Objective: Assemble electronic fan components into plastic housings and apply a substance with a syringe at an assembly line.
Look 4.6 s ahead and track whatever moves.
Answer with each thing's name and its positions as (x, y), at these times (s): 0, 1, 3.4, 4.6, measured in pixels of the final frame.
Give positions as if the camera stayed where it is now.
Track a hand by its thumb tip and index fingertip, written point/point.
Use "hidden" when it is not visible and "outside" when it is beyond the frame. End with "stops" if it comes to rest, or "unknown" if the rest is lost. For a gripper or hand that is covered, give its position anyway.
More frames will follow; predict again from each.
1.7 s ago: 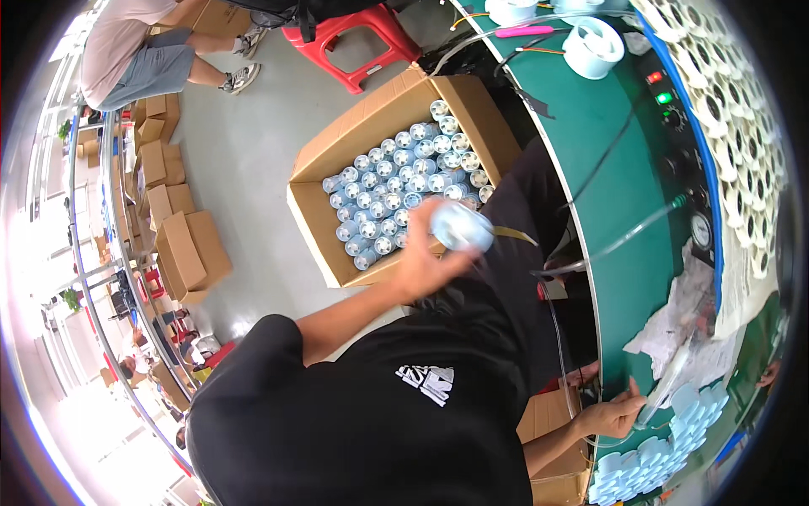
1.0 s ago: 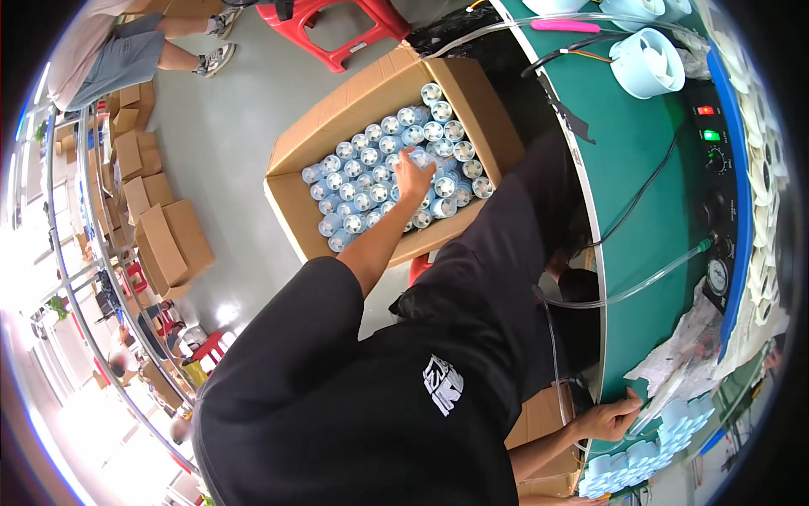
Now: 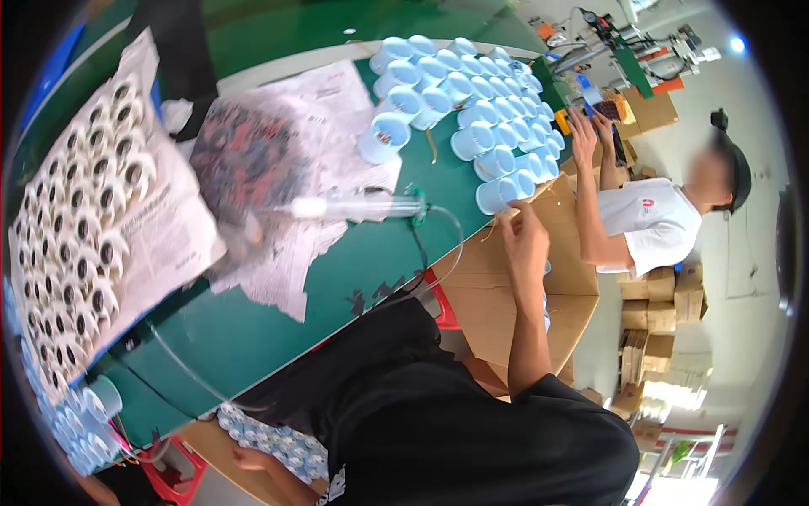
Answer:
light blue fan housing: (497, 196) (367, 197) (342, 256) (335, 259)
clear syringe with green cap: (360, 207) (360, 207) (444, 244) (376, 191)
left hand: (233, 450)/(229, 448) (383, 222)/(352, 177) (355, 273)/(324, 231) (352, 277)/(311, 241)
right hand: (502, 216)/(511, 206) (397, 233)/(373, 220) (439, 245)/(411, 225) (368, 217)/(360, 231)

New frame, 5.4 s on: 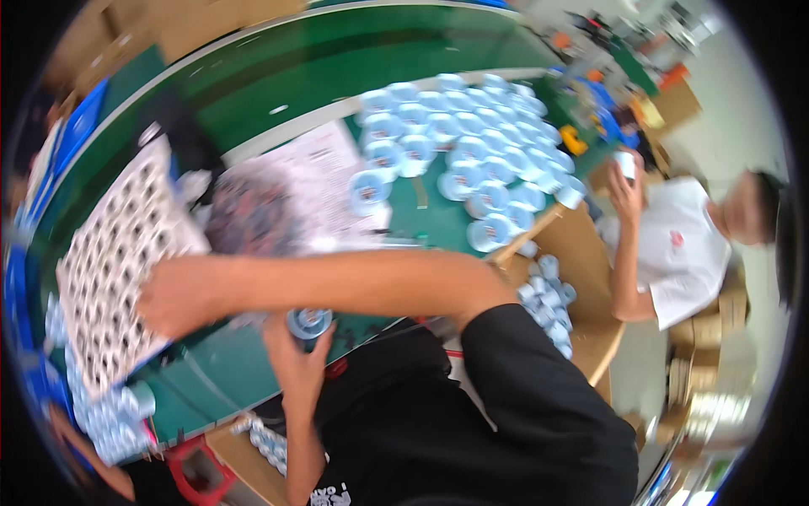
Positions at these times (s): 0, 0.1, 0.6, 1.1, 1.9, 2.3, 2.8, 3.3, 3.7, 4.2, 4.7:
light blue fan housing: (310, 323) (290, 334) (282, 324) (312, 298) (280, 305) (305, 325) (314, 320) stops
white fan blade: (229, 295) (241, 292) (308, 281) (354, 245) (312, 252) (347, 270) (345, 332) (346, 337) (311, 322) stops
left hand: (324, 329)/(289, 303) (309, 333)/(272, 309) (301, 328)/(269, 302) (346, 313)/(279, 284) (334, 340)/(289, 321) (328, 332)/(288, 311) (332, 335)/(293, 303) stops
right hand: (169, 320)/(170, 312) (168, 333)/(171, 325) (318, 315)/(322, 305) (377, 249)/(381, 246) (366, 280)/(370, 274) (360, 281)/(363, 276) (362, 335)/(356, 326) (366, 330)/(365, 327) (330, 312)/(337, 309) (325, 310)/(332, 298) (325, 313)/(318, 307)

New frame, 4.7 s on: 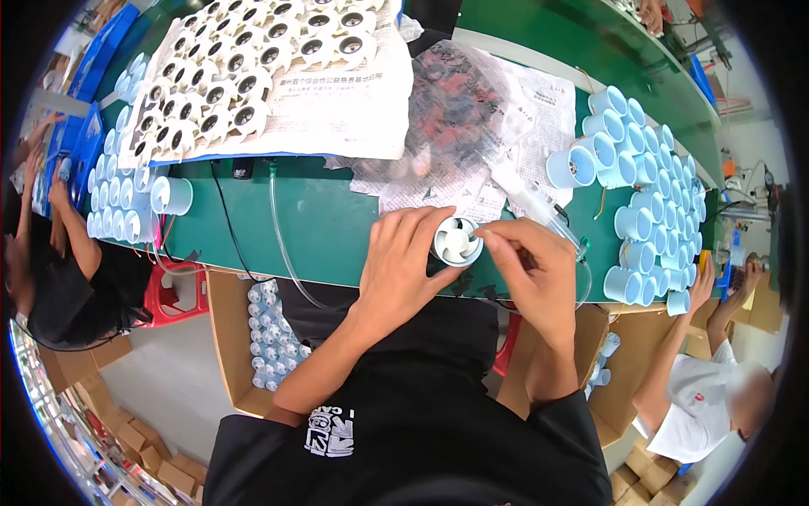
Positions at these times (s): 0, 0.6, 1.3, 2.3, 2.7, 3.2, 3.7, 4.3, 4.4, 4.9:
light blue fan housing: (456, 243) (456, 239) (455, 238) (391, 269) (272, 350) hidden hidden hidden hidden hidden
white fan blade: (458, 242) (457, 237) (453, 239) (390, 265) (270, 350) hidden hidden hidden hidden hidden
light blue fan housing: hidden hidden hidden hidden hidden hidden (624, 262) (620, 261) (607, 244) (577, 277)
left hand: (454, 265)/(451, 209) (455, 264)/(451, 208) (455, 266)/(450, 208) (414, 302)/(393, 289) (282, 344)/(261, 350) (297, 344)/(283, 342) (267, 342)/(263, 340) (393, 343)/(389, 341) (425, 350)/(424, 341) (515, 302)/(539, 248)
right hand: (483, 245)/(480, 234) (481, 233)/(492, 244) (457, 235)/(477, 233) (551, 199)/(539, 238) (547, 191)/(541, 224) (538, 212)/(540, 235) (557, 270)/(554, 289) (608, 280)/(617, 279) (598, 263)/(608, 262) (550, 305)/(568, 301)

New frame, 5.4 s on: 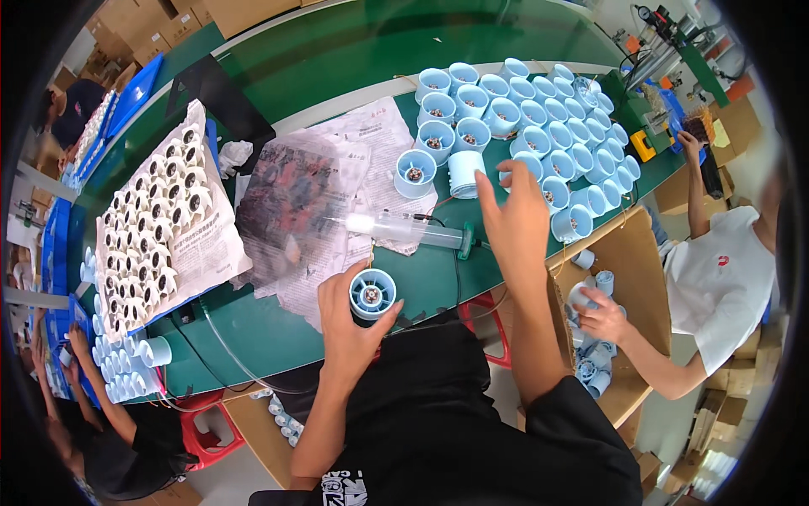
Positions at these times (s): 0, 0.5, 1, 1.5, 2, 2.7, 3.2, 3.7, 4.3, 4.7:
clear syringe with green cap: (407, 231) (407, 231) (407, 231) (407, 231) (509, 285) (424, 285) (423, 290) (423, 290) (425, 289) (445, 257)
light blue fan housing: (372, 295) (341, 226) (382, 124) stops
light blue fan housing: (465, 175) (483, 187) (507, 220) (344, 236) (401, 329) (332, 306) (305, 296) (302, 297) stops
left hand: (394, 306)/(362, 266) (379, 238)/(324, 195) (386, 146)/(362, 109) (395, 250)/(373, 221) (473, 336)/(450, 268) unknown
right hand: (478, 181)/(503, 172) (484, 200)/(524, 163) (474, 243)/(528, 200) (404, 290)/(415, 245) (457, 279)/(446, 246) (429, 292)/(419, 255) (418, 298)/(415, 257) (417, 299)/(414, 258) (419, 298)/(414, 257) (446, 255)/(445, 218)

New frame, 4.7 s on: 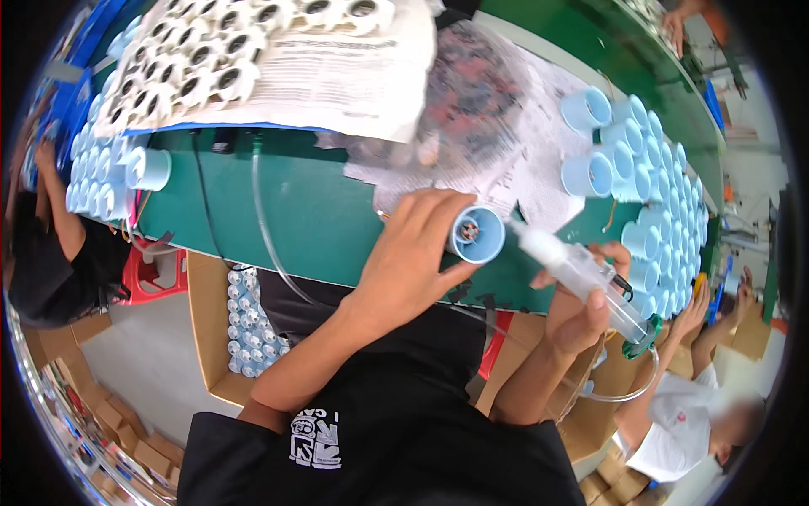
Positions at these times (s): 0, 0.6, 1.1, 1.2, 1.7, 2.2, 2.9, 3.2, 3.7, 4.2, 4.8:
clear syringe with green cap: (585, 281) (548, 218) stops
light blue fan housing: (475, 234) (477, 231) (484, 215) (487, 210) (457, 236) (466, 229) (494, 224) (448, 245) (123, 50) hidden hidden
white fan blade: (364, 10) (364, 10) (374, 68) (377, 89) (392, 181) (467, 230) (494, 224) (444, 247) (121, 50) hidden hidden
light blue fan housing: hidden hidden hidden hidden hidden (636, 325) hidden hidden hidden (632, 304) (601, 270)
left hand: (472, 260)/(470, 198) (474, 261)/(463, 194) (488, 247)/(461, 185) (491, 246)/(465, 187) (463, 255)/(453, 199) (460, 257)/(452, 193) (483, 255)/(474, 213) (464, 281)/(436, 205) (111, 66)/(99, 54) (108, 76)/(109, 66) (518, 268)/(555, 206)
right hand: (603, 288)/(597, 243) (547, 224)/(522, 233) (368, 12)/(356, 2) (366, 11)/(356, 2) (452, 222)/(436, 220) (489, 233)/(491, 230) (560, 224)/(555, 267) (552, 209)/(530, 251) (483, 228)/(487, 251) (609, 312)/(619, 314) (537, 285)/(552, 265)

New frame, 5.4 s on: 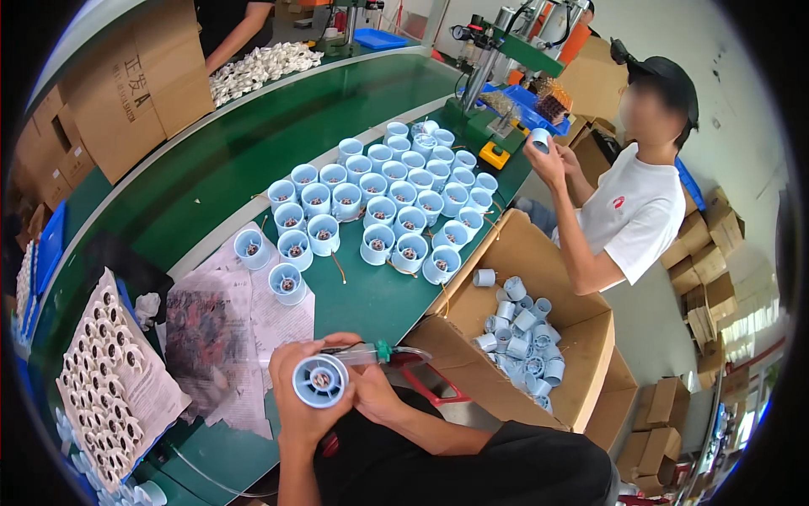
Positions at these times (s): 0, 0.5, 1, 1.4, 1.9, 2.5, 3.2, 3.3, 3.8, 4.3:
clear syringe with green cap: (341, 355) (353, 315) (338, 360) (339, 360) (340, 363) (342, 316) (232, 396) (212, 410) stops
light blue fan housing: (320, 381) (282, 388) (284, 388) (285, 387) (285, 388) (280, 392) (295, 423) (295, 436) (278, 420) (273, 417)
white fan blade: (132, 363) (132, 363) (132, 363) (132, 363) (132, 363) (132, 363) (132, 363) (132, 363) (138, 374) (220, 413)
left hand: (348, 385)/(312, 351) (313, 396)/(281, 371) (315, 394)/(280, 367) (315, 395)/(281, 367) (317, 396)/(280, 367) (316, 396)/(269, 370) (327, 423)/(284, 405) (329, 431)/(286, 416) (318, 416)/(274, 396) (304, 421)/(265, 399)
right hand: (332, 368)/(324, 344) (396, 301)/(365, 292) (339, 356)/(334, 347) (340, 354)/(336, 344) (336, 358)/(335, 348) (361, 304)/(345, 303) (217, 363)/(204, 362) (180, 372)/(168, 374) (152, 362)/(147, 362) (253, 406)/(245, 404)

